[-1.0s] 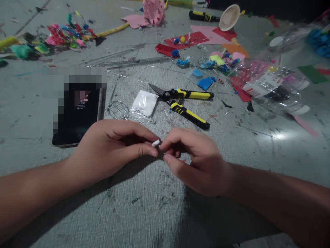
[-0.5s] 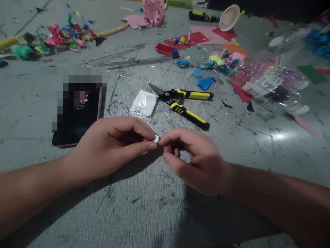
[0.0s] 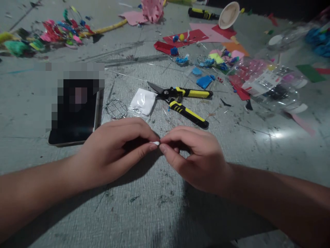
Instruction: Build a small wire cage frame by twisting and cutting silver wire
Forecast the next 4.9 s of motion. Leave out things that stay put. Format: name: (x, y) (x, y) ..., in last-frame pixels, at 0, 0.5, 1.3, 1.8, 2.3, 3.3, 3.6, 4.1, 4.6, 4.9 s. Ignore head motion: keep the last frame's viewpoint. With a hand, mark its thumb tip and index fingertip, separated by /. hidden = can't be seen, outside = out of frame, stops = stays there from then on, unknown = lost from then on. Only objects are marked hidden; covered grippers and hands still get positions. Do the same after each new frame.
small white clay piece: (156, 143) (163, 149) (148, 134) (148, 133) (149, 131) hidden hidden hidden hidden (145, 120)
left hand: (155, 146)/(158, 148) (156, 154)/(163, 155) (154, 140)/(151, 136) (153, 138)/(153, 136) (153, 135)/(154, 133) (145, 114)/(142, 116) (144, 115)/(144, 116) (147, 115)/(144, 118) (148, 116)/(146, 118) (152, 124)/(149, 117)
right hand: (163, 146)/(161, 149) (166, 150)/(171, 157) (159, 156)/(161, 167) (155, 165)/(157, 171) (147, 175)/(163, 161) (138, 153)/(154, 147) (143, 197)/(158, 163) (138, 169)/(159, 151) (157, 121)/(159, 124) (157, 122)/(153, 124)

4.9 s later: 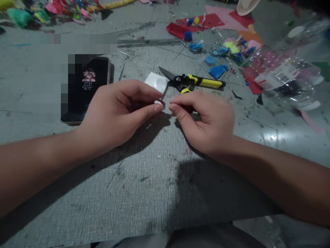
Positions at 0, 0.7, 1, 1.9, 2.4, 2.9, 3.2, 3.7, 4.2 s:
small white clay piece: (158, 103) (162, 115) (160, 110) (159, 113) (160, 110) (161, 108) (162, 107) (164, 112) (164, 111)
left hand: (165, 108)/(163, 101) (170, 119)/(169, 116) (169, 115)/(167, 109) (165, 118)/(166, 116) (164, 115)/(161, 113) unknown
right hand: (172, 106)/(166, 109) (174, 112)/(174, 120) (176, 100)/(175, 116) (167, 119)/(163, 119) (170, 113)/(161, 111) (173, 102)/(175, 103) (178, 105)/(180, 119) (167, 117)/(169, 117) (173, 107)/(169, 103)

